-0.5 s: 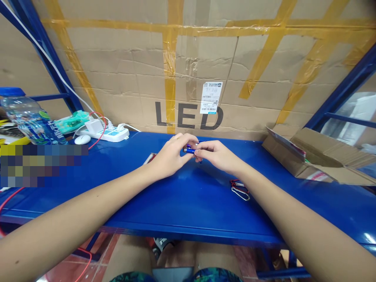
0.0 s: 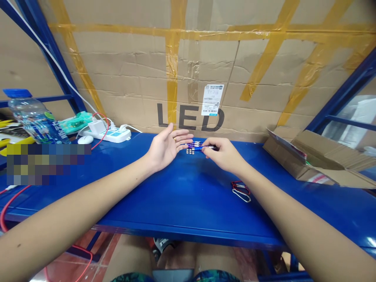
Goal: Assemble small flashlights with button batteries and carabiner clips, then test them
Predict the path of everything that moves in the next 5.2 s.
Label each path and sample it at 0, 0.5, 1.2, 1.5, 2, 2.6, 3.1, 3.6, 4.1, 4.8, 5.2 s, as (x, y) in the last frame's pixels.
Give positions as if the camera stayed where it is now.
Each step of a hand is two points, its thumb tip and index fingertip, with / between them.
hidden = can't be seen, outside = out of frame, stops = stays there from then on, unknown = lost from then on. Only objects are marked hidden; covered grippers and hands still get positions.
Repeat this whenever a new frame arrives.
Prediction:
left hand: (176, 122)/(191, 132) (174, 122)/(190, 132) (173, 121)/(191, 132) (173, 121)/(191, 132) (175, 122)/(191, 133) (175, 122)/(191, 133) (176, 123)/(192, 134) (176, 123)/(192, 134) (177, 124)/(193, 135) (193, 146)/(192, 148) (190, 143)/(188, 147)
right hand: (204, 149)/(203, 154) (204, 150)/(201, 153) (202, 150)/(200, 154) (203, 150)/(201, 154) (204, 152)/(200, 154) (204, 151)/(201, 154) (205, 152)/(204, 153) (205, 149)/(204, 151) (204, 149)/(202, 150) (201, 155)/(196, 146) (207, 153)/(204, 148)

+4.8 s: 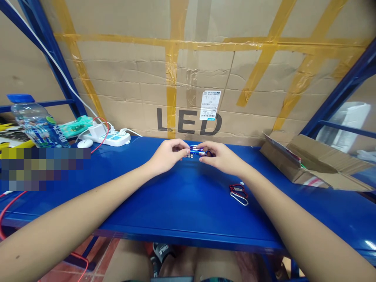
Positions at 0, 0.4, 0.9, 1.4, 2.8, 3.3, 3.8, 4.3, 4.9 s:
blue mini flashlight with clip: (195, 152) (193, 151) (196, 139) (193, 142) stops
left hand: (192, 150)/(190, 152) (189, 147)/(187, 151) (193, 136)/(194, 137) (188, 140)/(190, 141) (189, 142)/(191, 143) (181, 138)/(183, 140) (161, 154)/(164, 155) (158, 158)/(161, 160) (171, 162)/(174, 164)
right hand: (199, 159)/(195, 150) (205, 157)/(202, 152) (207, 141)/(205, 140) (203, 142)/(200, 143) (200, 143)/(195, 144) (207, 141)/(203, 142) (160, 177)/(155, 170) (157, 178)/(152, 167) (194, 173)/(193, 173)

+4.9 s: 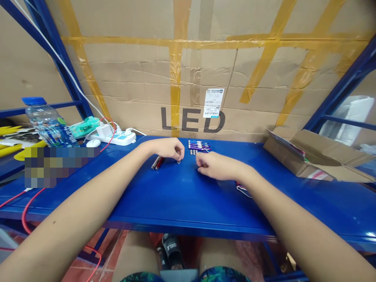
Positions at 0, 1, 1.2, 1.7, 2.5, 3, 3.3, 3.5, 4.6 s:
left hand: (178, 158)/(180, 160) (191, 156)/(198, 161) (196, 158)/(197, 160) (198, 159)/(199, 162) (208, 158)/(210, 160) (193, 158)/(192, 163) (194, 160)/(195, 162) (196, 160)/(198, 161) (188, 156)/(191, 159)
right hand: (200, 169)/(199, 168) (212, 164)/(213, 160) (211, 164)/(210, 162) (213, 163)/(207, 164) stops

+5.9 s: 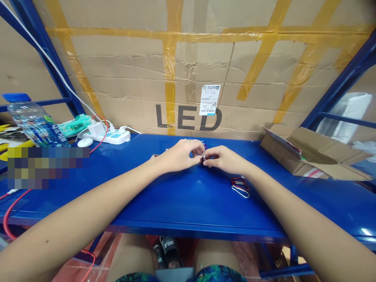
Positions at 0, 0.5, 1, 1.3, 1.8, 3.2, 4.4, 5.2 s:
red mini flashlight: (203, 160) (194, 142) (177, 132) (178, 131) hidden (193, 146) (197, 151) (199, 150)
small flashlight end cap: hidden (174, 161) (174, 161) (174, 161) hidden (198, 143) (202, 151) (203, 151)
left hand: (201, 157)/(205, 155) (193, 135)/(195, 134) (178, 123)/(182, 120) (180, 124)/(182, 123) (183, 132)/(188, 128) (197, 147)/(197, 145) (198, 151)/(196, 156) (198, 152)/(198, 154)
right hand: (204, 164)/(203, 165) (198, 152)/(195, 150) (189, 165)/(185, 166) (188, 160)/(184, 163) (176, 161)/(172, 165) (201, 144)/(199, 145) (201, 152)/(206, 160) (201, 154)/(208, 158)

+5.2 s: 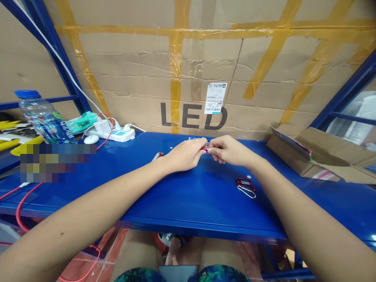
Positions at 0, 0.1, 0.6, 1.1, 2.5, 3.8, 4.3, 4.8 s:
red mini flashlight: (204, 149) (204, 149) (203, 151) (204, 149) (200, 157) (197, 145) stops
red carabiner clip: (243, 182) (243, 182) (243, 182) (243, 182) (206, 166) (206, 146) stops
left hand: (203, 150)/(204, 153) (204, 150)/(203, 152) (205, 150)/(203, 158) (204, 149)/(203, 154) (202, 161)/(204, 162) (206, 149)/(200, 143) (205, 146)/(202, 145) (202, 145)/(201, 144)
right hand: (206, 152)/(214, 157) (206, 152)/(212, 157) (208, 152)/(214, 159) (210, 152)/(215, 156) (210, 171)/(212, 172) (210, 144)/(212, 146) (212, 142)/(212, 147) (210, 143)/(209, 148)

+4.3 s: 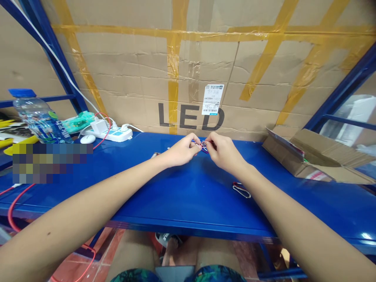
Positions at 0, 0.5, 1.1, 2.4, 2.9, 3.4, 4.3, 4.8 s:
left hand: (201, 146)/(199, 145) (199, 146)/(198, 145) (199, 146)/(197, 146) (205, 143)/(205, 134) (182, 117)/(198, 127) (183, 116)/(198, 130) stops
right hand: (208, 143)/(208, 147) (207, 143)/(205, 148) (205, 145)/(204, 149) (202, 147)/(205, 154) (203, 144)/(206, 150) (202, 145)/(204, 150) (204, 143)/(206, 151) (202, 146)/(203, 151)

